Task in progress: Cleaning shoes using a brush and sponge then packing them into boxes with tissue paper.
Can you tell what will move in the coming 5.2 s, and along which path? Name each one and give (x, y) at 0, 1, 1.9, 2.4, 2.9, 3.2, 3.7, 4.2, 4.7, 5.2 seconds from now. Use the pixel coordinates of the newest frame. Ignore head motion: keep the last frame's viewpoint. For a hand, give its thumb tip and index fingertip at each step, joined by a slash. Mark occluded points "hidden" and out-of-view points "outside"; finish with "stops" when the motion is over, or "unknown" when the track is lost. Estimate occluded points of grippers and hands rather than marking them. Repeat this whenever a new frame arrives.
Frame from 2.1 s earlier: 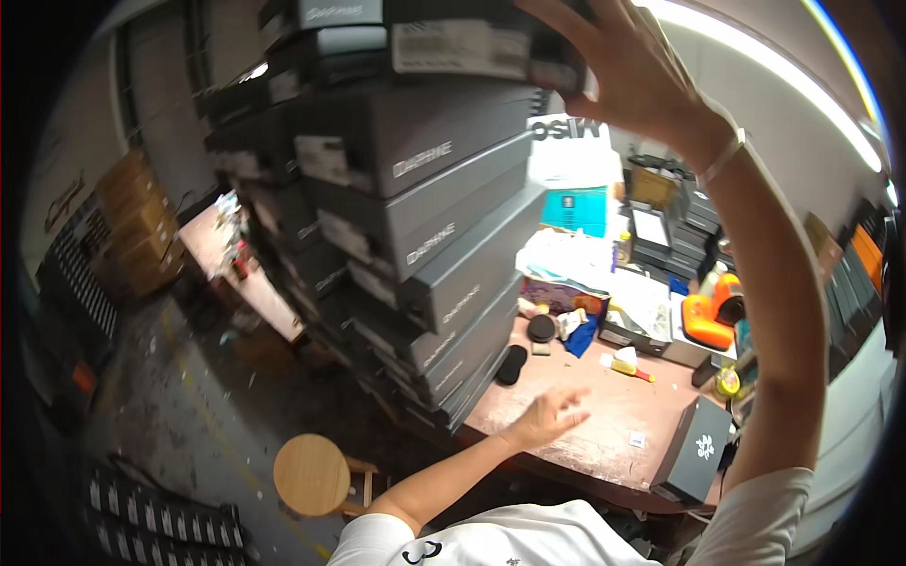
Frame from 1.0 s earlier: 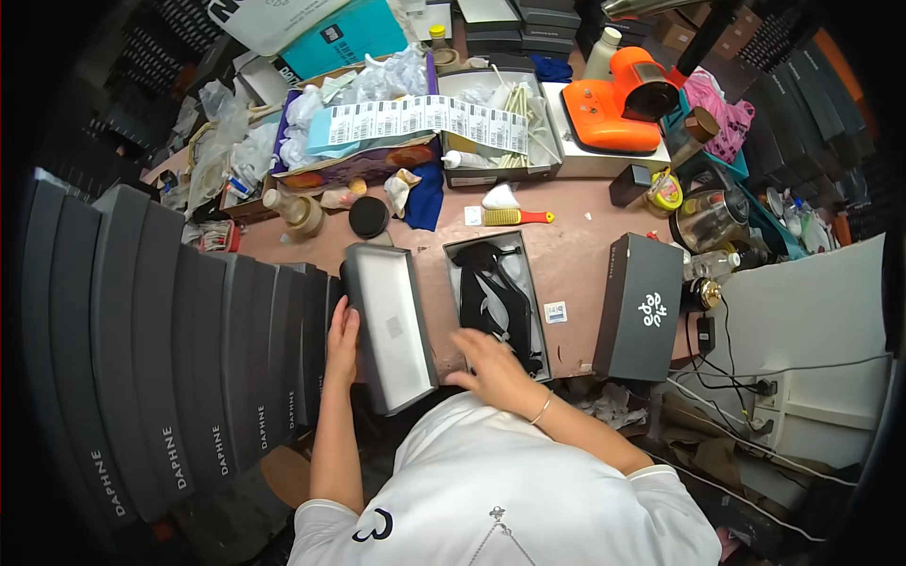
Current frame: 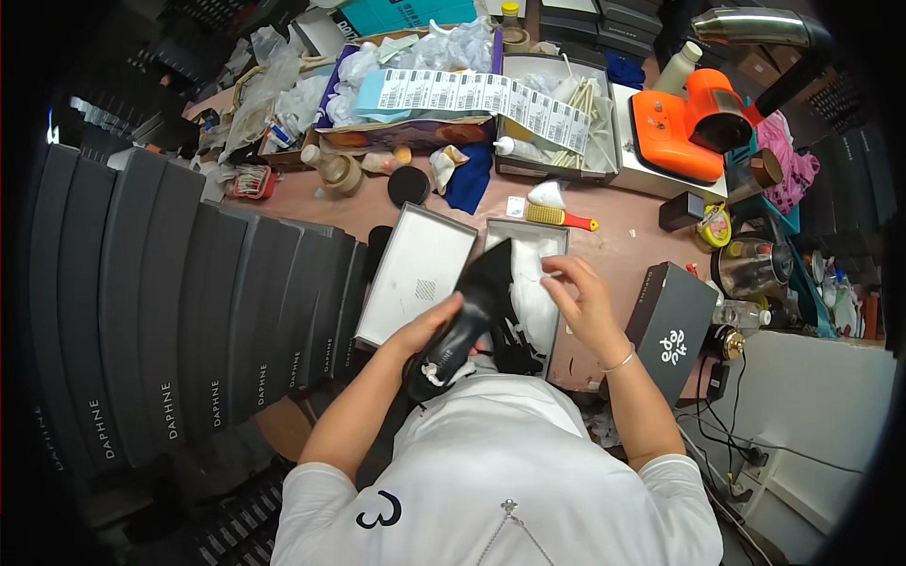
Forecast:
black pointed high-heel shoe: (462, 323) (392, 323) stops
white tissue shoe wrapper: hidden (528, 273) (430, 203) stops
long white foam wrapping sheet: hidden hidden (521, 286) (511, 276) (434, 277) (425, 279) (423, 275) (539, 313) (540, 378) (535, 290)
small clear packet with tags: hidden hidden hidden hidden (500, 332) (500, 329) (469, 272) (670, 309) (676, 349) (684, 322)
left hand: (453, 292)/(481, 323) (508, 314)/(517, 301) (506, 328)/(511, 316) (473, 320)/(471, 311) (395, 290)/(405, 285) (406, 349)/(406, 358) (389, 282)/(370, 254) (403, 316)/(430, 305) (418, 380)/(451, 394) (388, 275)/(390, 265)
right hand: (548, 283)/(545, 264) (520, 349)/(532, 309) (640, 277)/(658, 244) (538, 302)/(546, 273) (509, 343)/(507, 302) (506, 343)/(515, 324) (468, 279)/(477, 272) (675, 304)/(678, 302) (678, 343)/(682, 342) (689, 322)/(694, 314)

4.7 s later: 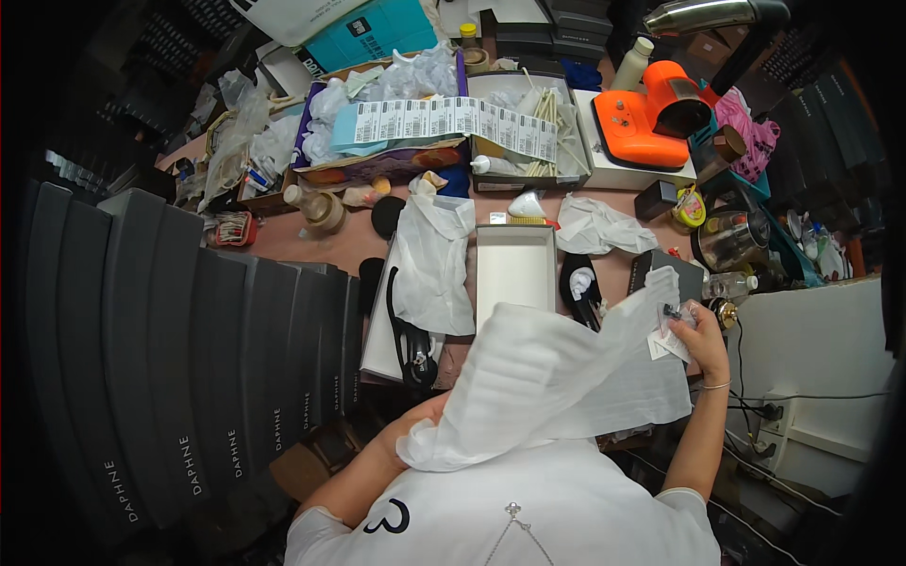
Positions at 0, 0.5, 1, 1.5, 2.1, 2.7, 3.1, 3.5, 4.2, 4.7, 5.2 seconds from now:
shoebox base with white interior: (515, 276) (515, 276) (515, 276) (515, 276) (515, 297) (503, 316) (488, 260) stops
black pointed high-heel shoe: (580, 290) (580, 290) (580, 290) (580, 290) (580, 290) (580, 290) (587, 299) (560, 312) (498, 330) (511, 327) (521, 316)
long white foam wrapping sheet: (552, 375) (529, 298) (529, 314) (508, 312) (517, 307) (505, 327) (482, 301) stops
small clear packet with tags: (672, 327) (674, 303) (516, 313) (510, 302) (502, 304) (502, 304) (502, 304) (502, 304) hidden hidden hidden
small crumpled paper wad: (580, 282) (580, 282) (580, 282) (580, 282) (580, 282) (580, 282) (580, 282) (563, 285) (566, 293) (501, 298) hidden
left hand: (435, 397)/(468, 407) (384, 304)/(384, 294) (407, 291)/(405, 281) (405, 286)/(394, 261) (480, 280)/(472, 266) (475, 305)/(491, 312) (381, 320)/(379, 310) (533, 294)/(562, 304) (457, 305)/(507, 335) (477, 300)/(516, 325) (496, 316)/(492, 311)
right hand: (672, 324)/(676, 323) (679, 303)/(682, 295) (518, 317)/(527, 300) (500, 362)/(493, 318) (551, 311)/(568, 279) (535, 321)/(550, 291) (581, 350)/(594, 312) (567, 409)/(573, 373) (568, 308)/(566, 287) (504, 309)/(503, 291) (507, 286)/(513, 248)

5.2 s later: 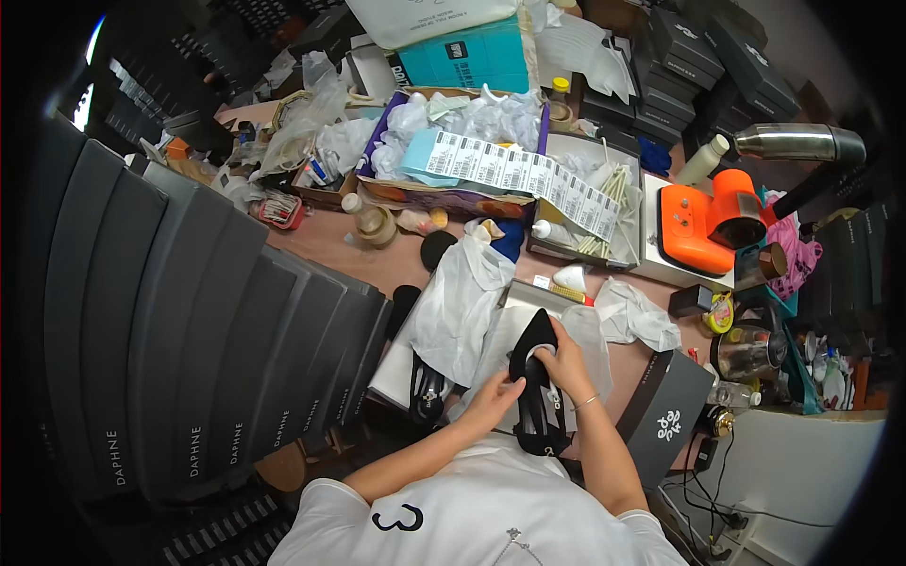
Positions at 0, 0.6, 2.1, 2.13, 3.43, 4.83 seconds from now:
black pointed high-heel shoe: (428, 389) (434, 405) (442, 341) (443, 341) (445, 360) (453, 366)
black pointed high-heel shoe: (538, 382) (535, 358) stops
strip of barcode labels: (517, 171) (508, 175) (585, 204) stops
left hand: (517, 380)/(513, 371) (436, 389)/(438, 385) (413, 325)/(463, 338) (414, 326)/(463, 338) (419, 351)/(457, 367) (431, 360)/(464, 374)
right hand: (534, 352)/(550, 317) (473, 191)/(473, 150) (469, 182)/(456, 169) (472, 179)/(462, 170) (468, 159)/(463, 147) (451, 172)/(441, 167)

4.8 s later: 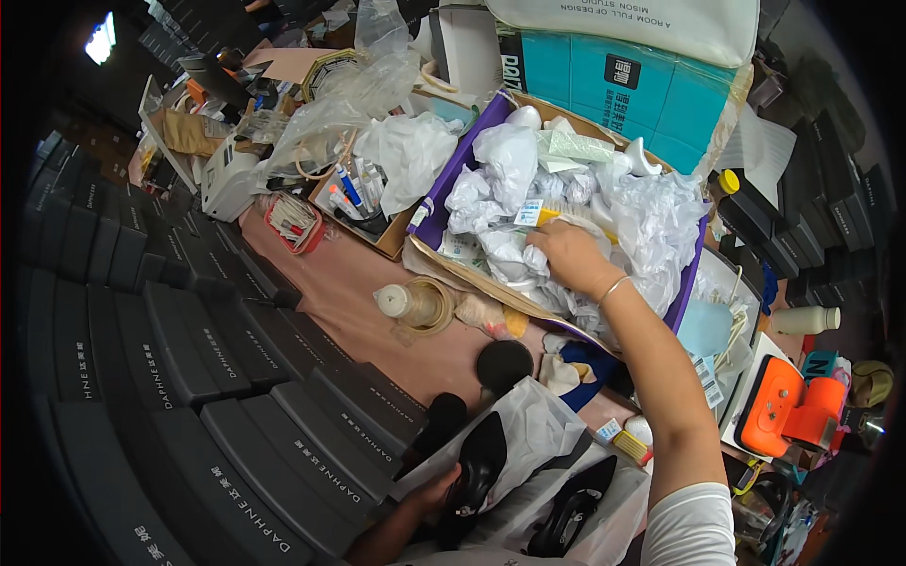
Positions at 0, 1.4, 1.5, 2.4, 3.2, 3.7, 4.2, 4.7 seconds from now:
black pointed high-heel shoe: (476, 474) (474, 472) (474, 471) (479, 530) (496, 532) (489, 495) (453, 520) (453, 520)
white curved toe insert: hidden hidden hidden (477, 533) (494, 492) (495, 459) (466, 466) (466, 466)
white stuffing tissue paper: hidden hidden hidden hidden hidden (566, 283) (537, 340) (527, 476)
left hand: (453, 462)/(484, 480) (450, 464)/(484, 483) (451, 464)/(484, 481) (464, 507)/(489, 514) (496, 516)/(511, 498) (485, 484)/(499, 479) (463, 490)/(457, 438) (505, 482)/(515, 468)
right hand: (548, 249)/(534, 236) (475, 221)/(470, 212) (471, 228)/(467, 223) (481, 548)/(486, 534) (507, 506)/(510, 497) (513, 460)/(516, 401) (546, 390)/(552, 378) (556, 490)/(581, 439)

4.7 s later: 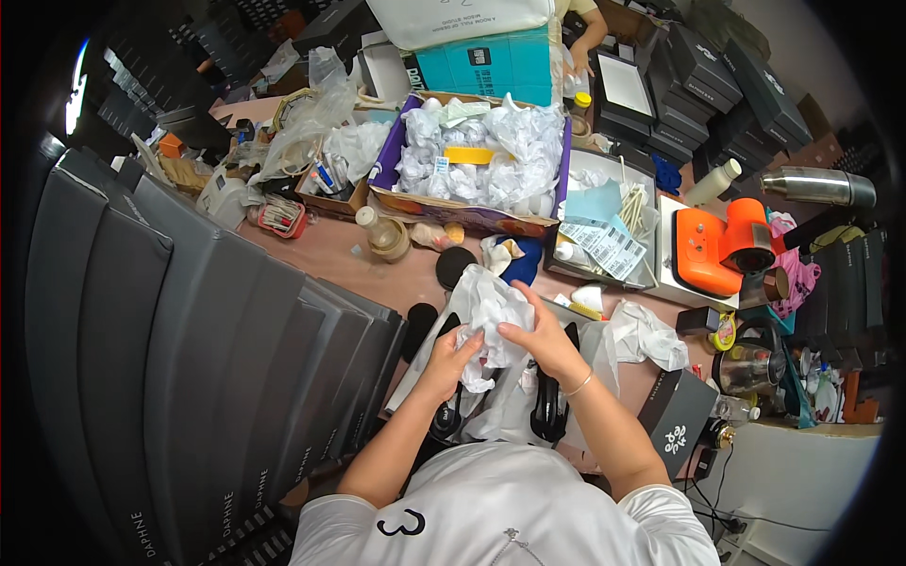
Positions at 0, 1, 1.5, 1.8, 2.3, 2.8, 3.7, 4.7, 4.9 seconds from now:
white stuffing tissue paper: (491, 325) (493, 412) (570, 366) (527, 447) (529, 393) (497, 414) (503, 409) (487, 453) (498, 466)
left hand: (476, 334)/(482, 327) (513, 436)/(517, 398) (493, 374)/(485, 371) (485, 400)/(494, 405) (533, 410)/(535, 368) (495, 403)/(507, 381) (488, 406)/(500, 381) (464, 437)/(473, 421) (493, 453)/(503, 441)
right hand: (513, 319)/(522, 284) (482, 394)/(464, 373) (550, 378)/(554, 361) (617, 392)/(611, 355) (555, 381)/(542, 361) (534, 426)/(520, 397) (511, 417)/(501, 394) (509, 473)/(493, 454) (494, 487)/(479, 446)

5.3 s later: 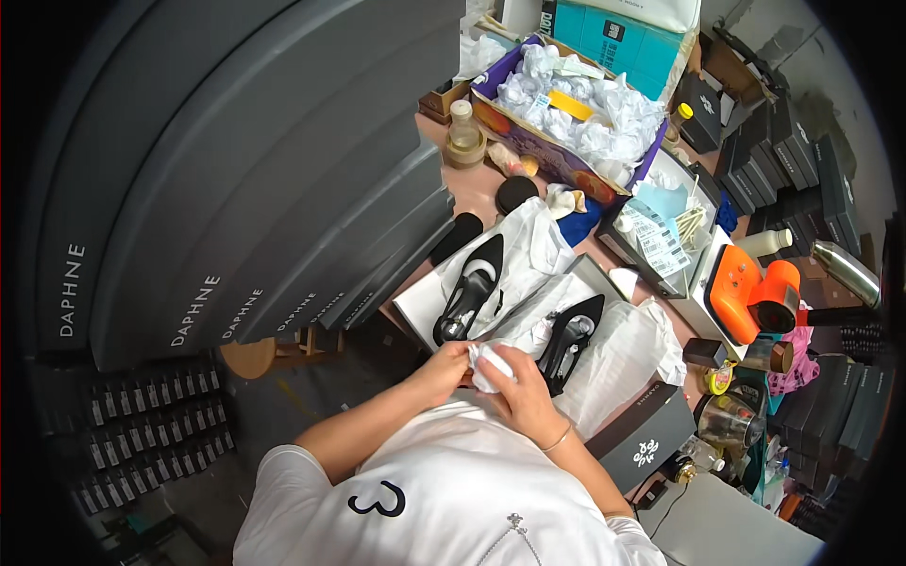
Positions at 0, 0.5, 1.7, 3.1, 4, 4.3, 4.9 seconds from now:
black pointed high-heel shoe: (470, 289) (475, 299) (475, 342) (487, 264) (540, 413) (522, 420) (466, 466)
white curved toe insert: (480, 269) (481, 270) (488, 306) (486, 239) (564, 405) (542, 430) (502, 471)
white stuffing tissue paper: (490, 368) (486, 290) hidden hidden hidden hidden hidden
large yellow shoe brush: (569, 105) (569, 105) (569, 105) (603, 67) (673, 428) (502, 442) (565, 490)
left hand: (482, 353)/(494, 351) (470, 318)/(472, 320) (490, 306)/(495, 291) (497, 284)/(500, 278) (531, 435)/(540, 420) (467, 435)/(496, 400) (426, 411)/(449, 412)
right hand: (491, 386)/(486, 354) (489, 308)/(496, 287) (494, 314)/(531, 272) (607, 80)/(620, 65) (574, 480)/(578, 457) (550, 479)/(569, 463) (536, 480)/(537, 478)

